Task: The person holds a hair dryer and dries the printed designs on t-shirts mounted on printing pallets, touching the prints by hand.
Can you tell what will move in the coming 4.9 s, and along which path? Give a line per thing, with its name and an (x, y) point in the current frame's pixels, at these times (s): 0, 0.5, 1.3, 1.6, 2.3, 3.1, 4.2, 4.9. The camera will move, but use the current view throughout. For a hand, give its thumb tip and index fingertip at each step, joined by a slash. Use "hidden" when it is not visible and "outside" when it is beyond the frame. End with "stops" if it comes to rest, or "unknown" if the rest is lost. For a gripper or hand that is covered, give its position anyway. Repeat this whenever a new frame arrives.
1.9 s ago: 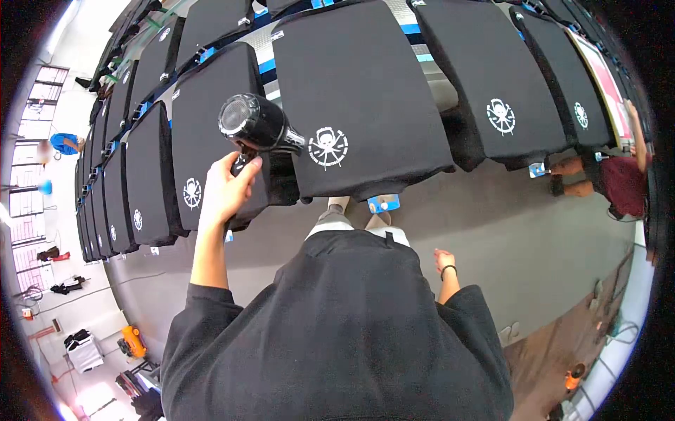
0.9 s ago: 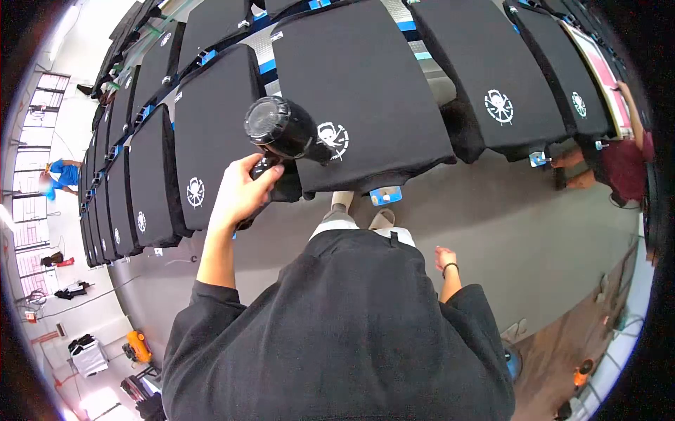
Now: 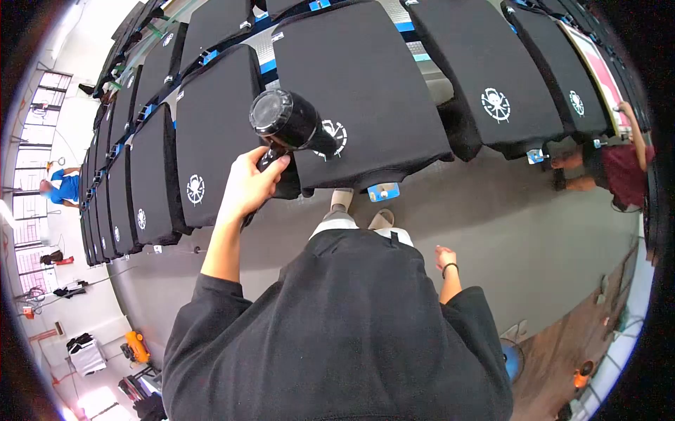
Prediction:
black hair dryer: (288, 122) (280, 93) (276, 127) (268, 103) (326, 102) (516, 45) (516, 55) (526, 65)
left hand: (287, 156)/(278, 166) (282, 128)/(274, 139) (276, 160)/(268, 169) (269, 135)/(263, 143) (330, 138)/(323, 146) (515, 63)/(502, 64) (526, 84)/(514, 89) (537, 94)/(524, 100)
right hand: (436, 246)/(436, 248) (437, 245)/(436, 248) (435, 238)/(434, 240) (433, 230)/(434, 232) (474, 205)/(472, 207) (506, 240)/(502, 243) (537, 200)/(534, 202) (541, 201)/(538, 203)

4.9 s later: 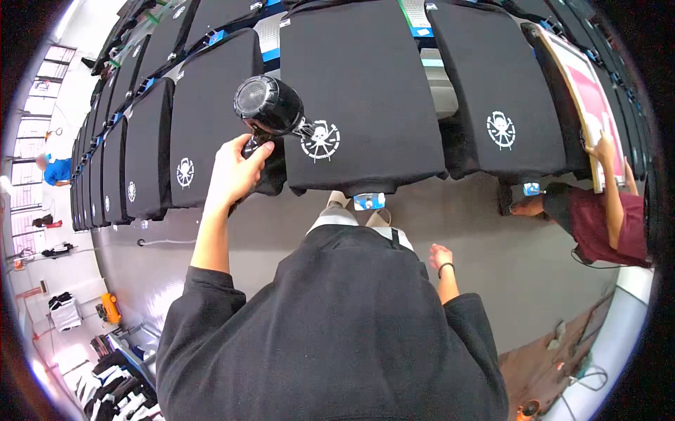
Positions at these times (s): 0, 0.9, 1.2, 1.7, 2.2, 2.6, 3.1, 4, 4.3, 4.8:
black hair dryer: (271, 107) (273, 99) (298, 115) (260, 106) (287, 118) (268, 107) (252, 121) (521, 90) (538, 86) (544, 80)
left hand: (273, 145)/(263, 153) (274, 135)/(265, 146) (292, 154)/(279, 164) (262, 142)/(254, 150) (272, 153)/(267, 152) (259, 141)/(254, 140) (247, 155)/(245, 153) (512, 114)/(497, 117) (530, 108)/(516, 107) (537, 103)/(523, 101)
right hand: (431, 243)/(430, 244) (430, 239)/(429, 239) (428, 247)/(427, 248) (433, 241)/(431, 242) (425, 241)/(423, 243) (427, 231)/(425, 233) (426, 231)/(423, 232) (489, 261)/(486, 262) (501, 272)/(497, 273) (494, 255)/(489, 259)

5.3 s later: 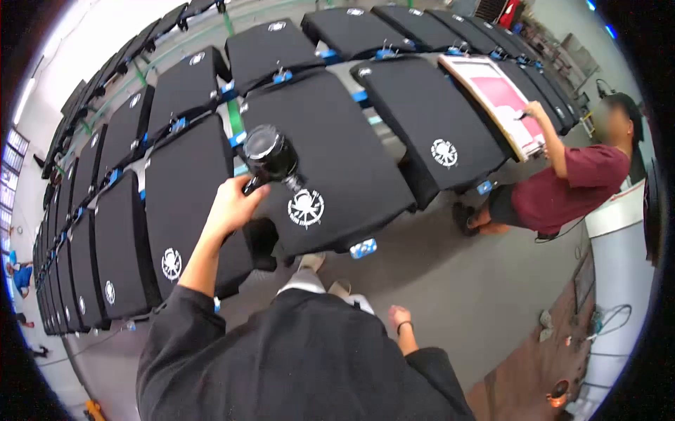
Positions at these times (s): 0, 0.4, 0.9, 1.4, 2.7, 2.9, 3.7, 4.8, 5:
black hair dryer: (271, 156) (279, 187) (286, 162) (268, 187) (273, 160) (262, 176) (291, 163) (454, 104) (456, 97)
left hand: (266, 187)/(255, 194) (271, 220)/(258, 226) (281, 195)/(269, 203) (262, 220)/(248, 230) (265, 192)/(254, 195) (253, 205)/(242, 209) (278, 192)/(268, 189) (453, 123)/(437, 125) (456, 114)/(440, 114)
right hand: (390, 306)/(388, 307) (394, 311)/(391, 311) (395, 307)/(395, 306) (393, 318)/(391, 319) (393, 312)/(393, 311) (388, 310)/(387, 310) (394, 297)/(393, 297) (463, 285)/(459, 286) (469, 270)/(466, 271)

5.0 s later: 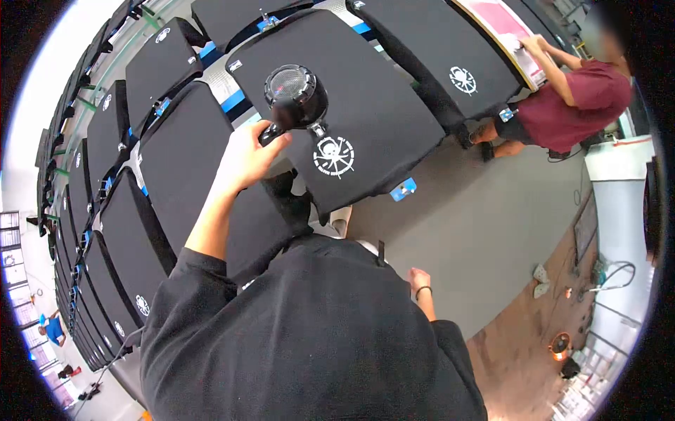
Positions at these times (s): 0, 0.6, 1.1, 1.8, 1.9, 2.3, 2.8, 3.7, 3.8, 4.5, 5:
black hair dryer: (295, 100) (342, 124) (291, 140) (308, 120) (312, 127) (304, 163) (323, 110) (308, 112) (321, 115) (287, 163) (348, 105)
left hand: (289, 138)/(275, 139) (337, 164)/(321, 159) (310, 175)/(298, 192) (326, 156)/(304, 163) (330, 165)/(310, 173) (325, 199)/(309, 208) (335, 149)/(321, 160) (326, 154)/(308, 154) (339, 161)/(318, 157) (308, 204)/(290, 208) (370, 138)/(367, 158)
right hand: (412, 266)/(410, 266) (431, 227)/(429, 227) (447, 209)/(443, 209) (446, 215)/(443, 215) (445, 212)/(441, 212) (439, 200)/(435, 200) (441, 205)/(438, 206) (445, 203)/(442, 204) (440, 207)/(441, 207) (418, 178)/(420, 176) (483, 165)/(479, 166)

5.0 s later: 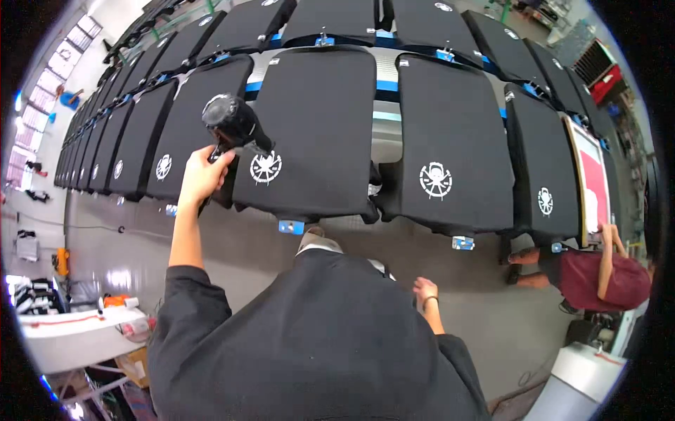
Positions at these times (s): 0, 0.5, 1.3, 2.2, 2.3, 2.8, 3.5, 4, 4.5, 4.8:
black hair dryer: (233, 123) (230, 157) (218, 129) (219, 125) (211, 127) (228, 140) (416, 139) (479, 140) (474, 168) (443, 140)
left hand: (232, 152)/(225, 164) (233, 184)/(225, 197) (225, 152)/(221, 164) (225, 150)/(221, 160) (218, 150)/(215, 160) (223, 165)/(219, 172) (411, 174)/(402, 170) (475, 168)/(458, 157) (473, 198)/(454, 187) (442, 171)/(424, 170)
right hand: (420, 276)/(416, 275) (428, 298)/(426, 297) (438, 284)/(436, 281) (433, 248)/(432, 247) (434, 252)/(432, 252) (480, 249)/(482, 248) (505, 195)/(511, 189) stops

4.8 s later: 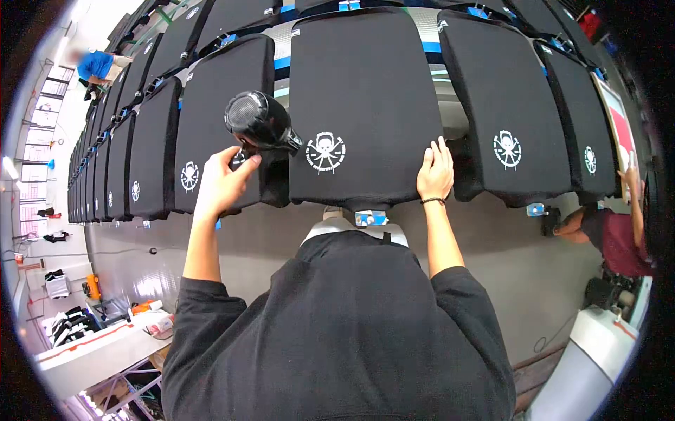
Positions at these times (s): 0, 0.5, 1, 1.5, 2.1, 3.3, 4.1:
black hair dryer: (260, 123) (306, 105) (264, 132) (293, 99) (300, 134) (306, 132) (272, 119)
left hand: (258, 159)/(250, 162) (297, 146)/(285, 149) (261, 169)/(252, 170) (287, 137)/(276, 146) (288, 171)/(281, 168) (293, 171)/(284, 173) (264, 155)/(257, 153)
right hand: (428, 150)/(433, 142) (429, 148)/(432, 141) (430, 148)/(432, 142) (430, 149)/(433, 142) (429, 150)/(432, 142) (423, 153)/(428, 142) (350, 161)/(348, 140)

